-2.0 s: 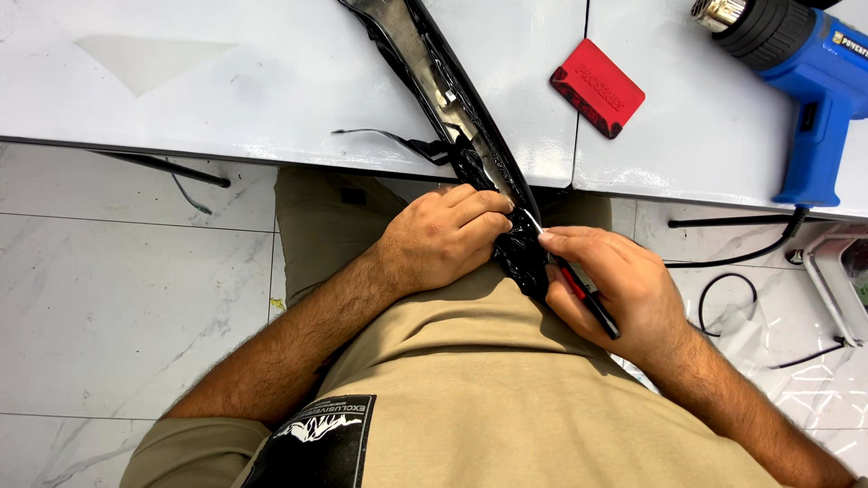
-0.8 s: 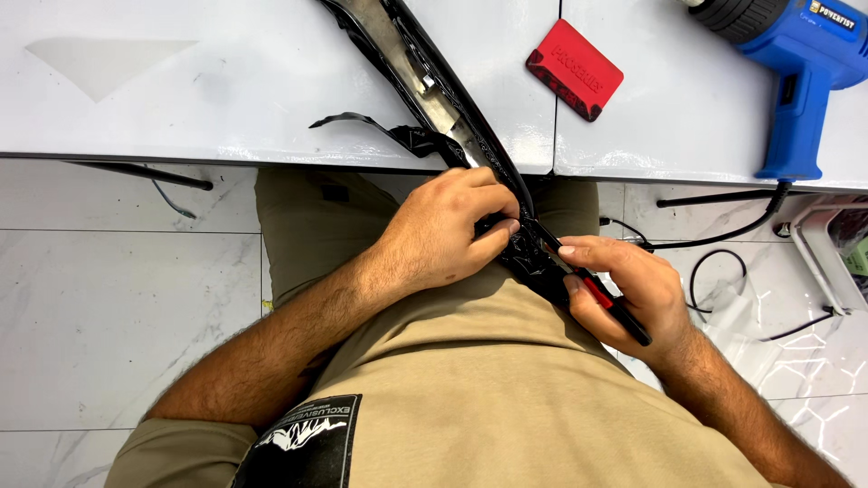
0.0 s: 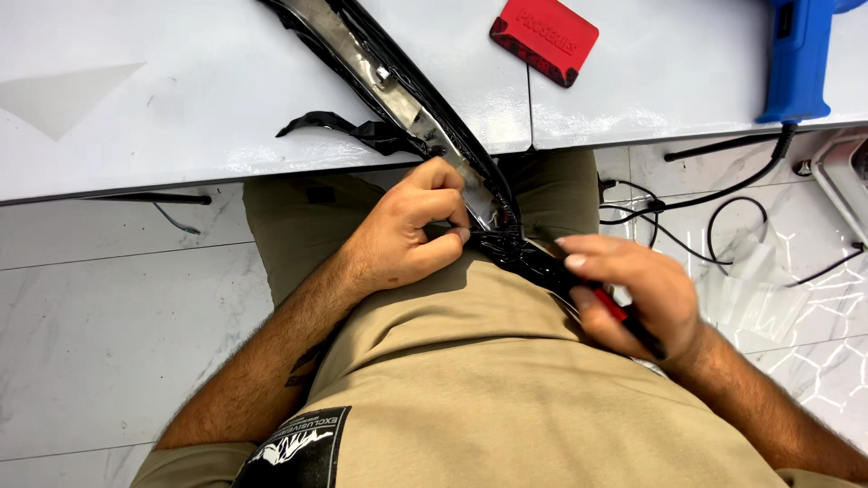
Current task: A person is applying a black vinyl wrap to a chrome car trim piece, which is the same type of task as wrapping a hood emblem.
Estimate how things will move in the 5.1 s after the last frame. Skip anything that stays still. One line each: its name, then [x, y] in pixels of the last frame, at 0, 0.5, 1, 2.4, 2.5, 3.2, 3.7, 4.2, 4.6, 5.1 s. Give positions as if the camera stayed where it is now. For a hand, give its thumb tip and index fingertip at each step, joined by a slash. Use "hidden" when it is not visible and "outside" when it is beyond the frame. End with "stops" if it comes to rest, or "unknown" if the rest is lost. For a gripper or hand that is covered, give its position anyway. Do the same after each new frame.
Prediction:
chrome car trim piece with black vinyl: [400, 102] [398, 92] [396, 99] [394, 109] [393, 106] [393, 109] [391, 112] [393, 119] stops
black and red utility knife: [608, 301] [609, 280] [638, 295] [585, 350] [606, 321] [533, 255] [552, 249] [524, 269] [534, 249] [528, 261]
crumpled black vinyl scrap: [529, 260] [541, 266] [555, 310] [525, 326] [536, 332] [544, 333] [528, 342] stops
left hand: [463, 231]/[461, 234] [476, 225]/[512, 214] [487, 241]/[503, 266] [474, 259]/[477, 278] [468, 260]/[477, 279] [483, 271]/[494, 286] [472, 290]/[478, 300] stops
right hand: [578, 285]/[572, 264] [582, 283]/[582, 255] [605, 299]/[592, 268] [552, 332]/[545, 318] [565, 322]/[559, 297] [495, 256]/[516, 271] [507, 253]/[494, 272] [498, 272]/[491, 258] [501, 243]/[492, 254] [500, 270]/[492, 260]

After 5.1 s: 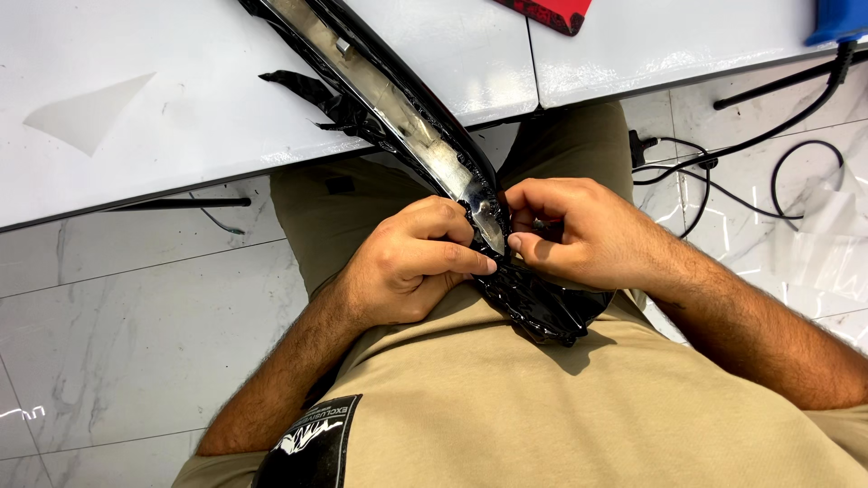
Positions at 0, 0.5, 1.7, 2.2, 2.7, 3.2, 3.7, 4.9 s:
chrome car trim piece with black vinyl: [387, 102] [392, 97] [394, 86] [396, 89] [392, 94] [395, 88] [369, 69] [389, 66]
black and red utility knife: [542, 228] [531, 189] [629, 263] [608, 286] [592, 312] [772, 194] [535, 182] [554, 163]
crumpled black vinyl scrap: [542, 306] [552, 302] [508, 293] [498, 294] [494, 257] [474, 216] [467, 280] [288, 256]
left hand: [483, 264]/[489, 270] [498, 275]/[519, 275] [475, 260]/[490, 264] [467, 260]/[483, 266] [459, 243]/[474, 244] [454, 216]/[460, 213] [420, 259]/[446, 262] [245, 163]/[243, 172]
right hand: [513, 241]/[504, 231] [495, 196]/[491, 200] [605, 268]/[594, 255] [578, 288]/[571, 272] [559, 297]/[559, 291] [793, 235]/[748, 187] [492, 210]/[517, 193] [518, 185]/[539, 165]

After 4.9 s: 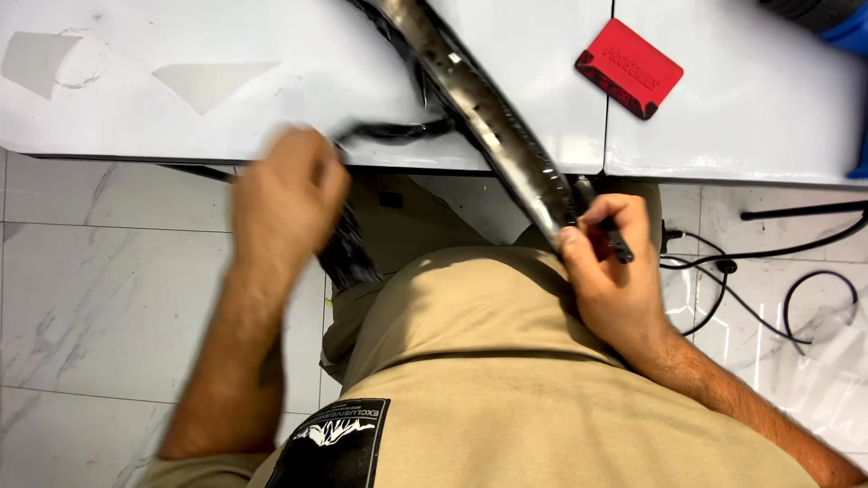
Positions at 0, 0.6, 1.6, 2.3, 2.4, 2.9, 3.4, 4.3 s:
chrome car trim piece with black vinyl: [481, 106] [502, 74] [507, 71] [503, 64] [504, 65] [491, 62] [451, 84] [442, 71]
black and red utility knife: [605, 221] [690, 206] [697, 209] [725, 212] [734, 209] [641, 107] [539, 76] [451, 71]
crumpled black vinyl scrap: [342, 244] [78, 67] [403, 305] [234, 30] [229, 27] [185, 12] stops
left hand: [334, 154]/[329, 161] outside [404, 311]/[409, 300] [219, 14]/outside outside outside/[376, 43] [407, 40]/[403, 67] [410, 71]/[417, 44]
right hand: [568, 232]/[590, 220] [651, 213]/[682, 204] [648, 218]/[686, 207] [656, 228]/[703, 210] [665, 221]/[715, 204] [591, 146]/[615, 126] [505, 126]/[508, 103] [487, 137]/[454, 100]

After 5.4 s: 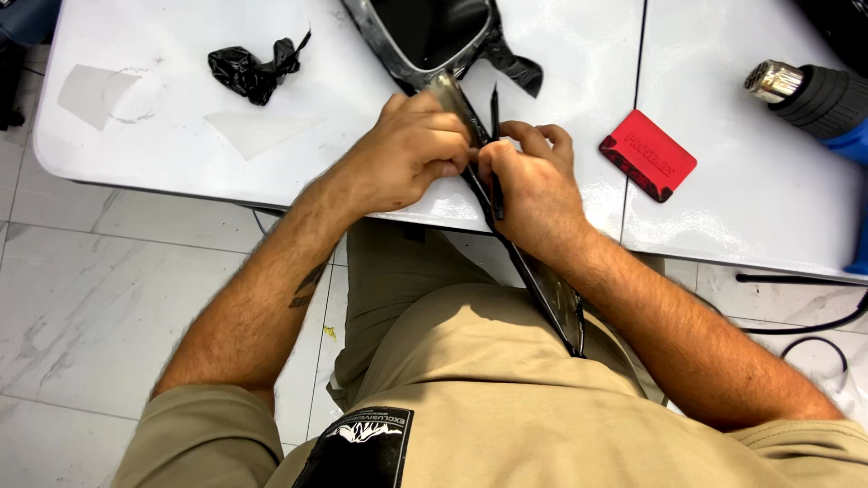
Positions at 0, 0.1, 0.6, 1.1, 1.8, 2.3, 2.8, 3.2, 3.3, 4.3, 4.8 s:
chrome car trim piece with black vinyl: [475, 146] [473, 142] [473, 153] [476, 152] [478, 159] [475, 157] [473, 157] [469, 160] [469, 161] [471, 166] [475, 174]
black and red utility knife: [495, 152] [493, 152] [505, 153] [518, 147] [518, 164] [511, 173] [499, 173] [513, 211] [520, 219] [560, 294] [579, 333]
left hand: [459, 169]/[455, 174] [468, 180]/[459, 167] [473, 184]/[464, 179] [459, 173]/[468, 172] [438, 155]/[444, 162] [437, 154]/[444, 160] [434, 153]/[442, 160] [430, 152]/[437, 160] [431, 152]/[435, 160] [425, 146]/[430, 151] [424, 147]/[429, 149]
right hand: [499, 181]/[488, 176] [487, 174]/[489, 178] [487, 171]/[494, 171] [496, 174]/[494, 164] [513, 166]/[509, 159] [513, 171]/[500, 169] [499, 171]/[489, 170] [511, 209]/[498, 204] [516, 219]/[502, 212] [567, 301]/[553, 292] [583, 338]/[570, 330]

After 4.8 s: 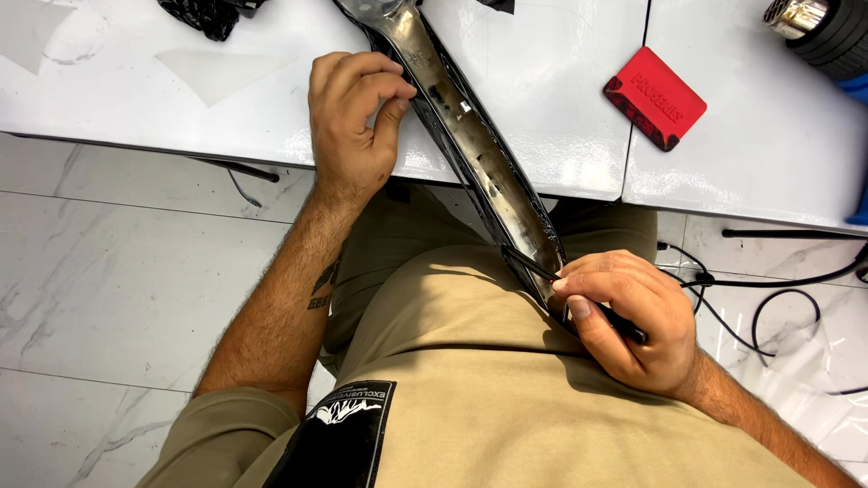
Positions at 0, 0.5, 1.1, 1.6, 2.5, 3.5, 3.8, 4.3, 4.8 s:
chrome car trim piece with black vinyl: [461, 119] [472, 156] [483, 178] [465, 152] [463, 186] [461, 195] [462, 193] [436, 145] [489, 139]
black and red utility knife: [572, 291] [597, 336] [689, 389] [612, 270] [595, 347] [626, 368] [635, 284] [546, 223] [641, 237]
left hand: [403, 88]/[409, 91] [401, 90]/[407, 91] [394, 84]/[394, 78] [498, 246]/[509, 240] [477, 285]/[484, 293] [452, 281]/[468, 290] [455, 291]/[460, 291] [280, 205]/[281, 207] [350, 242]/[346, 209]
right hand: [576, 296]/[563, 289] [598, 338]/[585, 332] [692, 394]/[671, 380] [599, 291]/[592, 281] [583, 352]/[559, 336] [610, 377]/[582, 363] [637, 306]/[624, 284] [506, 276]/[532, 224] [601, 270]/[625, 240]

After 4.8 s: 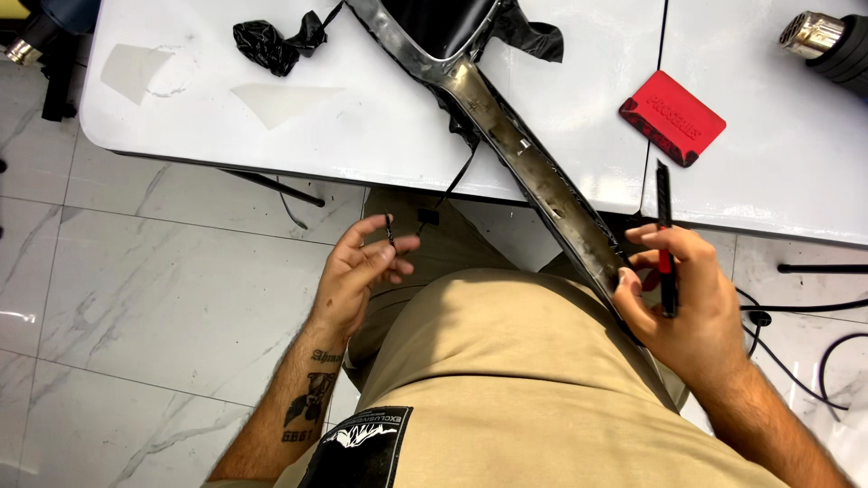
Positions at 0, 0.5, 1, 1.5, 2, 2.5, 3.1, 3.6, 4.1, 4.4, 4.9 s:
chrome car trim piece with black vinyl: [515, 149] [515, 148] [496, 125] [483, 118] [474, 116] [478, 121] [487, 127] [484, 132] [474, 126] stops
black and red utility knife: [666, 241] [653, 200] [502, 91] [485, 112] [483, 130] [508, 152] [529, 95] [411, 27] [385, 29] outside [533, 51]
left hand: [386, 245]/[384, 216] [436, 102]/[425, 147] [437, 116]/[439, 133] [426, 111]/[436, 130] [422, 112]/[431, 130] [420, 114]/[430, 130] [417, 116]/[426, 133] [416, 109]/[417, 136] [413, 108]/[411, 136] [408, 108]/[408, 136] [387, 93]/[389, 73]
right hand: [627, 276]/[649, 243] [645, 217]/[629, 183] [487, 88]/[475, 80] [481, 110]/[470, 105] [474, 127]/[465, 126] [497, 149]/[490, 151] [519, 91]/[515, 93] [402, 31]/[409, 33] [371, 29]/[387, 41] outside [529, 44]/[530, 47]

